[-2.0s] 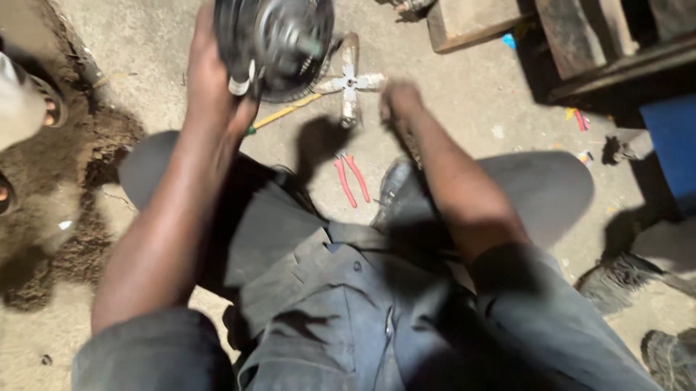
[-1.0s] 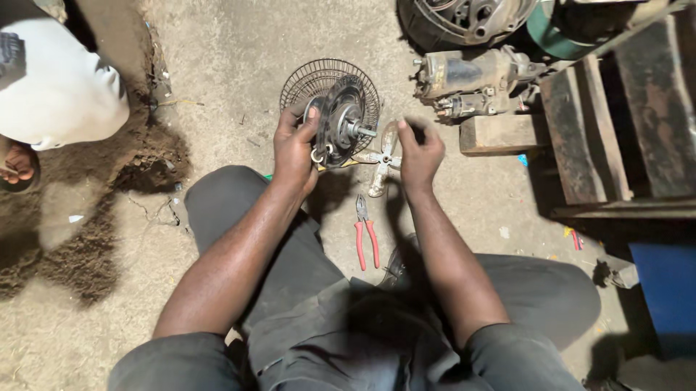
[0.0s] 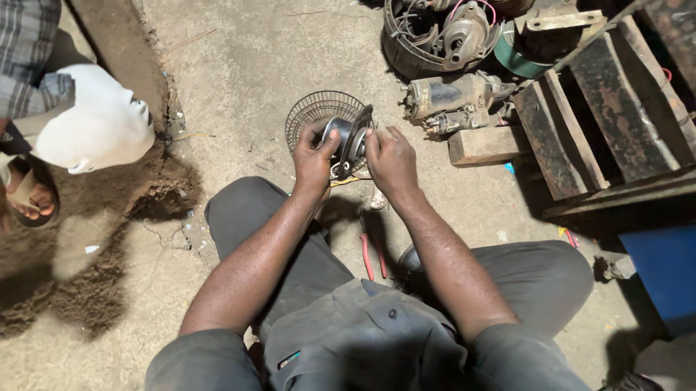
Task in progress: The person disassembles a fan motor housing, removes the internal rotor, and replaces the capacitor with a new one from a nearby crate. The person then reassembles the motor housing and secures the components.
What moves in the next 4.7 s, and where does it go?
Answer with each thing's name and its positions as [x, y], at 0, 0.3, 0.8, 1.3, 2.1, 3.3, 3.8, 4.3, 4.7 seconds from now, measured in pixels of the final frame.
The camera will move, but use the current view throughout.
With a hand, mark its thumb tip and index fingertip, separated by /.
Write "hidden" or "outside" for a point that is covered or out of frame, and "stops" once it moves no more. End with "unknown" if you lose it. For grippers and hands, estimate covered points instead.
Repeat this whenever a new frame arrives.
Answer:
fan motor with black mounting plate: [346, 141] [348, 138] [349, 139] [356, 143] [342, 138] [353, 138] [354, 141] [363, 141] [365, 141]
left hand: [338, 132]/[333, 124] [339, 131]/[333, 121] [341, 132]/[335, 125] [348, 140]/[341, 125] [334, 129]/[324, 116] [349, 135]/[340, 120] [351, 135]/[340, 120] [357, 135]/[349, 121] [354, 133]/[348, 122]
right hand: [369, 127]/[376, 139] [378, 133]/[380, 135] [371, 133]/[379, 123] [386, 126]/[382, 127] [348, 170]/[371, 127] [383, 171]/[384, 142] [386, 175]/[388, 145] [383, 147]/[389, 145] [383, 148]/[387, 145]

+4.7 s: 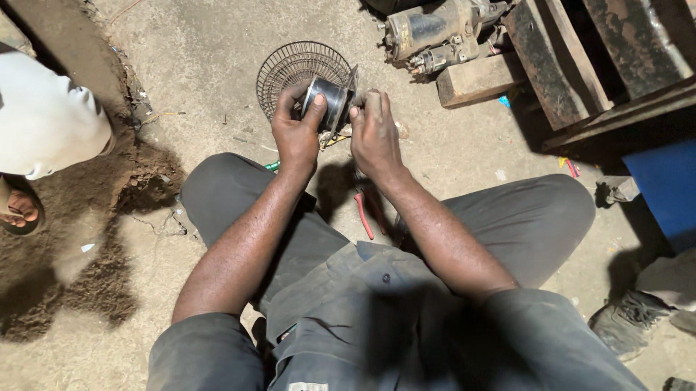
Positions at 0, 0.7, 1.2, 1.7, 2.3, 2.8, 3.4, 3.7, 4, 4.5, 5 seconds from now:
fan motor with black mounting plate: [334, 103] [332, 109] [340, 107] [387, 114] [461, 92] [454, 68] [438, 85] [430, 88] [422, 92] [415, 95] [414, 94]
long thin metal screw: hidden hidden hidden hidden hidden hidden hidden [347, 142] [340, 130] [349, 113] [381, 118]
left hand: [321, 96]/[312, 85] [322, 104]/[314, 90] [310, 105]/[334, 107] [351, 114]/[369, 138] [337, 148]/[335, 150] [360, 155]/[360, 158] [361, 169]/[353, 154] [350, 148]/[353, 127] [348, 133]/[346, 103] [355, 123]/[334, 90] [380, 128]/[376, 108]
right hand: [356, 108]/[360, 103] [355, 111]/[361, 95] [364, 170]/[368, 106] [419, 111]/[401, 105] [501, 83]/[494, 85] [463, 88]/[456, 69] [471, 73]/[452, 73] [462, 76]/[442, 78] [454, 78]/[435, 79] [446, 81]/[429, 78] [446, 79]/[426, 76]

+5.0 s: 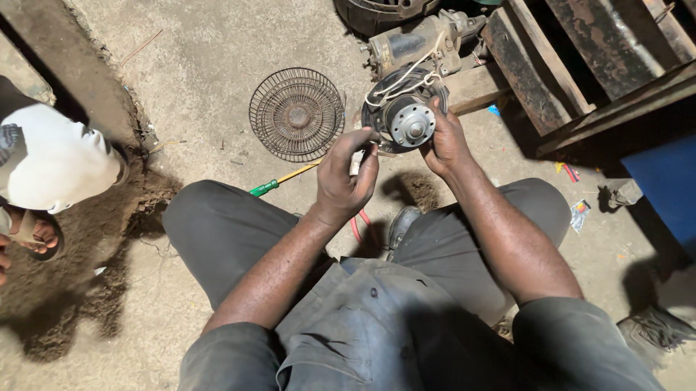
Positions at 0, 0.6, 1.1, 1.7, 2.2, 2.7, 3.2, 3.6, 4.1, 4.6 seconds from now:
fan motor with black mounting plate: [407, 114] [402, 111] [399, 110] [398, 110] [398, 113] [397, 121] [395, 121] [397, 120] [395, 119] [388, 121]
long thin metal screw: [372, 142] hidden hidden hidden hidden hidden [361, 135] [373, 132] [399, 139] hidden
left hand: [372, 151]/[365, 133] [416, 145]/[382, 98] [418, 142]/[388, 90] [413, 147]/[390, 94] [413, 152]/[384, 92] [361, 128]/[369, 99] [364, 138]/[354, 131] [371, 144]/[359, 136] [392, 156]/[388, 145] [399, 161]/[410, 143]
right hand: [436, 98]/[417, 97] [430, 102]/[411, 97] [424, 108]/[405, 99] [422, 111]/[405, 100] [422, 113]/[404, 106] [423, 116]/[406, 105] [423, 117]/[406, 109] [425, 115]/[409, 108] [425, 115]/[405, 111] [415, 119]/[403, 110]

